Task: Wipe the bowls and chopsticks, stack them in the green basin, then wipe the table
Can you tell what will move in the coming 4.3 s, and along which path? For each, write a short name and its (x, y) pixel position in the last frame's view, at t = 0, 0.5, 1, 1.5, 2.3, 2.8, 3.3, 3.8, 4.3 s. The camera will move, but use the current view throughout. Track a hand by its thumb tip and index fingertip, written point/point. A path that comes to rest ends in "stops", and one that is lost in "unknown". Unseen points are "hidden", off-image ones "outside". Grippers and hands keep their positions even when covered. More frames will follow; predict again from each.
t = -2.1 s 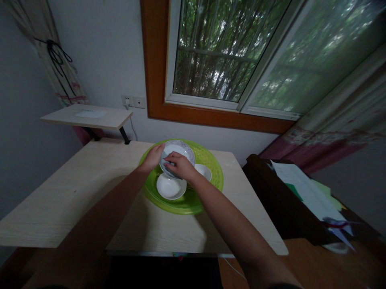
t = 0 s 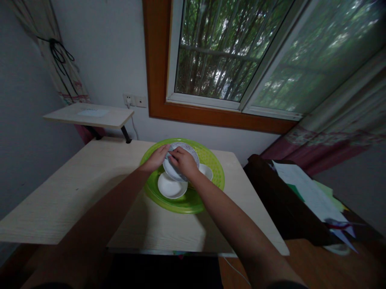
small grey wiping cloth: (173, 152) (184, 152) (185, 159) (176, 171) (175, 160) (173, 157) (167, 158) (176, 147) (182, 162)
right hand: (170, 157)/(167, 155) (187, 151)/(186, 152) (187, 159)/(189, 157) (176, 173)/(174, 174) (173, 156)/(171, 155) (173, 155)/(175, 155) (169, 164)/(162, 159) (176, 156)/(174, 146) (187, 158)/(188, 158)

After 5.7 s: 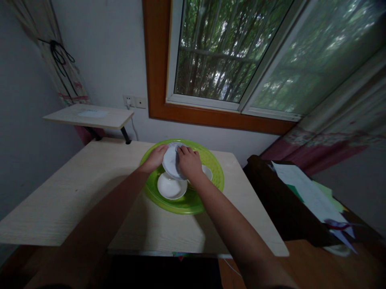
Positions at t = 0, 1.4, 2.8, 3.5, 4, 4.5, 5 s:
small grey wiping cloth: (179, 154) (171, 153) (171, 158) (184, 162) (173, 168) (169, 157) (175, 152)
right hand: (180, 156)/(178, 149) (176, 161)/(167, 151) (178, 162)/(166, 153) (188, 159)/(188, 160) (172, 169)/(164, 166) (169, 163)/(164, 156) (177, 157)/(176, 150)

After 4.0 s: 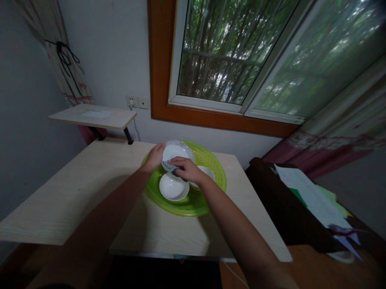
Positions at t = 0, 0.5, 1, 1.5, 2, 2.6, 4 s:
white bowl with floral pattern: (178, 157) (181, 163) (181, 165) (179, 162) (179, 163) (181, 165) (178, 155)
small grey wiping cloth: (175, 169) (171, 158) (178, 153) (185, 169) (178, 178) (170, 161) (177, 169)
left hand: (165, 144)/(168, 147) (171, 148)/(174, 150) (171, 148)/(175, 150) (169, 147)/(172, 149) (169, 147)/(172, 151) (170, 148)/(175, 151) (166, 145)/(168, 145)
right hand: (175, 170)/(166, 167) (172, 164)/(167, 157) (180, 159)/(178, 151) (186, 161)/(190, 163) (174, 169)/(175, 176) (170, 166)/(167, 158) (182, 167)/(176, 170)

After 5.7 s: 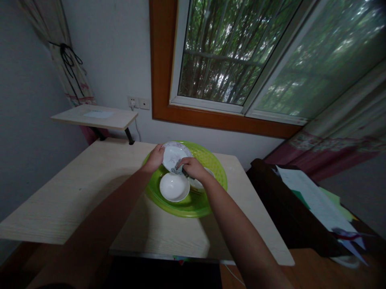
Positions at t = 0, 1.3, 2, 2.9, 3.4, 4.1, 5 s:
white bowl with floral pattern: (178, 158) (188, 153) (187, 153) (178, 153) (180, 162) (181, 163) (180, 166)
small grey wiping cloth: (179, 168) hidden hidden (181, 150) (183, 150) (185, 154) (197, 164)
left hand: (166, 146)/(168, 147) (167, 152)/(170, 147) (179, 155)/(181, 150) (180, 148)/(181, 145) (179, 150)/(182, 149) (175, 154)/(178, 152) (174, 155)/(177, 152)
right hand: (185, 168)/(176, 169) (202, 150)/(198, 152) (201, 148)/(197, 151) (173, 162)/(180, 154) (184, 157)/(180, 155) (188, 151)/(182, 144) (197, 156)/(192, 152)

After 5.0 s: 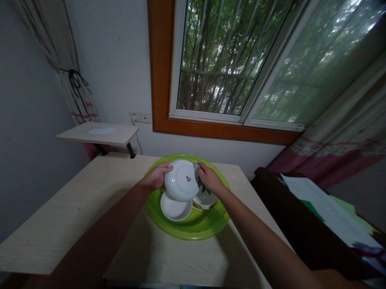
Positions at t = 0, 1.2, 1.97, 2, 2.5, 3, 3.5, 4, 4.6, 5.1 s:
small grey wiping cloth: (200, 177) (195, 176) (178, 167) (178, 167) (194, 172) (196, 176) (187, 170) (185, 169) (201, 189) (180, 180)
right hand: (199, 168)/(194, 164) (195, 169)/(191, 163) (181, 171)/(174, 162) (180, 171)/(173, 162) (195, 168)/(191, 162) (195, 169)/(191, 167) (189, 169)/(183, 163) (189, 170)/(180, 162) (201, 187)/(199, 187) (180, 185)/(174, 180)

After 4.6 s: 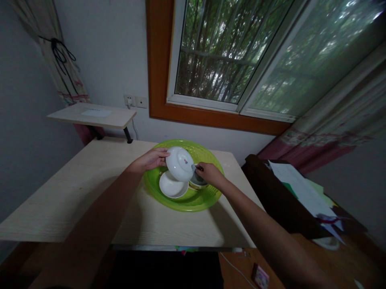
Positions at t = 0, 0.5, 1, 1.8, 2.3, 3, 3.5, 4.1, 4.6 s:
small grey wiping cloth: (197, 172) (178, 163) (187, 157) (189, 170) (174, 156) (196, 166) (199, 172) (178, 170) (182, 176)
left hand: (171, 154)/(173, 153) (171, 154)/(174, 153) (170, 155)/(173, 153) (170, 154)/(172, 152) (170, 154)/(172, 154) (172, 154)/(173, 154) (171, 155)/(170, 145) (171, 155)/(170, 146) (171, 155)/(173, 150)
right hand: (197, 170)/(195, 170) (179, 167)/(173, 163) (186, 149)/(182, 148) (188, 168)/(186, 167) (175, 154)/(170, 152) (195, 157)/(193, 161) (199, 169)/(198, 164) (182, 177)/(176, 174) (190, 185)/(183, 185)

